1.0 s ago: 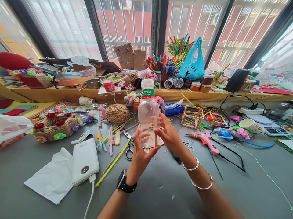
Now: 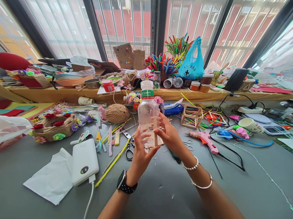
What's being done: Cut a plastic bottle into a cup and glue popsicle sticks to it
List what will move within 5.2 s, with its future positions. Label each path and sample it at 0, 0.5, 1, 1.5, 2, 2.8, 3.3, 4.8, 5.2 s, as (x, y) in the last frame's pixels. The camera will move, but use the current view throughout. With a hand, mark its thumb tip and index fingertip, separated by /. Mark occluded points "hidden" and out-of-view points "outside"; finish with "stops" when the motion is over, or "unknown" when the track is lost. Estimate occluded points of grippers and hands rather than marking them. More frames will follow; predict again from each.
clear plastic bottle with green label: (148, 116) (149, 118) (149, 117) (152, 117) (152, 117) (152, 118) (148, 121) (130, 121) (138, 121)
wooden popsicle stick: (155, 131) (155, 130) (155, 131) (160, 130) (160, 131) (160, 132) (154, 134) (177, 144) (177, 144)
left hand: (158, 145)/(141, 127) (157, 144)/(142, 127) (158, 145)/(143, 128) (158, 146)/(140, 128) (159, 146)/(141, 127) (159, 146)/(141, 128) (155, 144)/(142, 129) (142, 142)/(128, 131) (146, 142)/(132, 130)
right hand: (153, 129)/(155, 111) (153, 128)/(156, 112) (152, 129)/(156, 113) (160, 133)/(157, 114) (160, 133)/(158, 114) (159, 132)/(157, 114) (154, 128)/(157, 116) (171, 125)/(169, 126) (160, 128)/(160, 131)

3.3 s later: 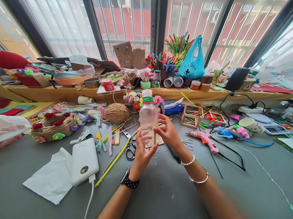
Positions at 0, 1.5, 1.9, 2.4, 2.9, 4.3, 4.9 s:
clear plastic bottle with green label: (148, 120) (131, 120) (138, 121) (157, 124) hidden (131, 141) (138, 123)
dark green utility knife: (174, 154) (174, 154) (174, 154) (174, 154) (174, 154) (171, 146) (181, 119)
wooden popsicle stick: (155, 133) (178, 144) stops
left hand: (156, 143)/(142, 128) (143, 141)/(128, 130) (147, 141)/(132, 129) (147, 152)/(144, 136) (102, 153)/(106, 145) (129, 140)/(127, 130) (134, 122)/(139, 118)
right hand: (154, 128)/(158, 116) (172, 124)/(170, 125) (160, 127)/(160, 130) (155, 129)/(157, 126) unknown

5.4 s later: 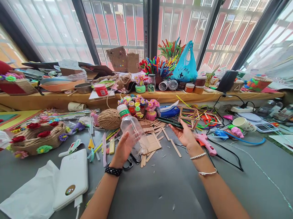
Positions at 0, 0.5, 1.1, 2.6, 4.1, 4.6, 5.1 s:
clear plastic bottle with green label: (133, 130) (134, 131) (135, 131) (137, 132) (154, 151) (156, 153) (158, 153)
dark green utility knife: (171, 123) (166, 122) (167, 123) (172, 123) (171, 141) (179, 136) (182, 137)
left hand: (129, 131)/(133, 124) (129, 131)/(135, 124) (131, 132)/(136, 125) (134, 133)/(137, 126) (153, 148)/(150, 138) (150, 145)/(156, 144) (150, 143)/(157, 145)
right hand: (179, 120)/(177, 121) (165, 128)/(164, 124) (168, 124)/(168, 128) (171, 123)/(171, 127) (163, 138)/(166, 139) (172, 133)/(175, 134) (176, 131)/(179, 135)

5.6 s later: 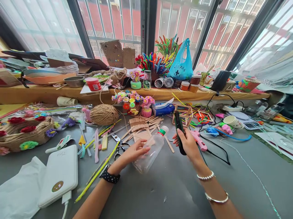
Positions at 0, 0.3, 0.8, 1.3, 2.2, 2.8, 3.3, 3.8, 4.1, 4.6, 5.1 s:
dark green utility knife: (180, 133) (176, 141) (176, 141) (178, 140) (174, 145) (172, 148) (173, 148) (174, 150) (174, 150) (171, 148) (178, 146)
left hand: (151, 147)/(148, 142) (150, 147)/(147, 138) (154, 160)/(149, 141) (150, 164)/(147, 142) (160, 156)/(150, 139) (157, 154)/(151, 140) stops
right hand: (178, 129)/(177, 132) (173, 141)/(174, 142) (175, 144)/(174, 143) (175, 143)/(176, 144) (173, 149)/(173, 150) (172, 152)/(173, 154) (173, 153)/(175, 153) (174, 154)/(177, 156) (174, 153)/(177, 155) (173, 154)/(176, 154) (178, 151)/(180, 155)

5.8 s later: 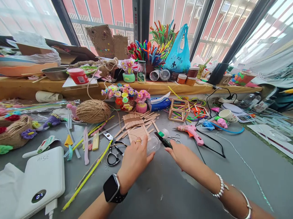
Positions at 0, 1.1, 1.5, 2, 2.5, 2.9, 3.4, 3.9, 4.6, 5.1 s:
dark green utility knife: (167, 144) (165, 142) (165, 143) (169, 148) (167, 144) (166, 143) (170, 149) (168, 146) (169, 146) (162, 141)
right hand: (167, 148)/(170, 149) (167, 150)/(170, 149) (168, 149)/(170, 150) (169, 151)/(172, 153) (169, 151)/(172, 152) (168, 151)/(171, 152) (170, 153)/(173, 155) (169, 151)/(171, 153) (171, 150)/(173, 155) (162, 146)/(165, 146)

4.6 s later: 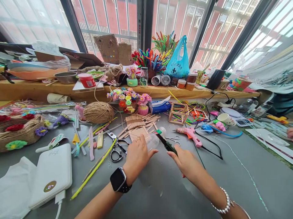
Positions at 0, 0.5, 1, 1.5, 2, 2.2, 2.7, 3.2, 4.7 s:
dark green utility knife: (169, 146) (162, 142) (161, 140) (160, 141) (160, 142) (162, 144) (162, 144) (163, 140) (168, 144)
right hand: (170, 150)/(173, 155) (162, 146)/(165, 147) (161, 144)/(166, 145) (161, 144)/(166, 144) (162, 148)/(166, 146) (164, 149)/(167, 148) (164, 149)/(167, 148) (164, 144)/(170, 147) (170, 149)/(176, 150)

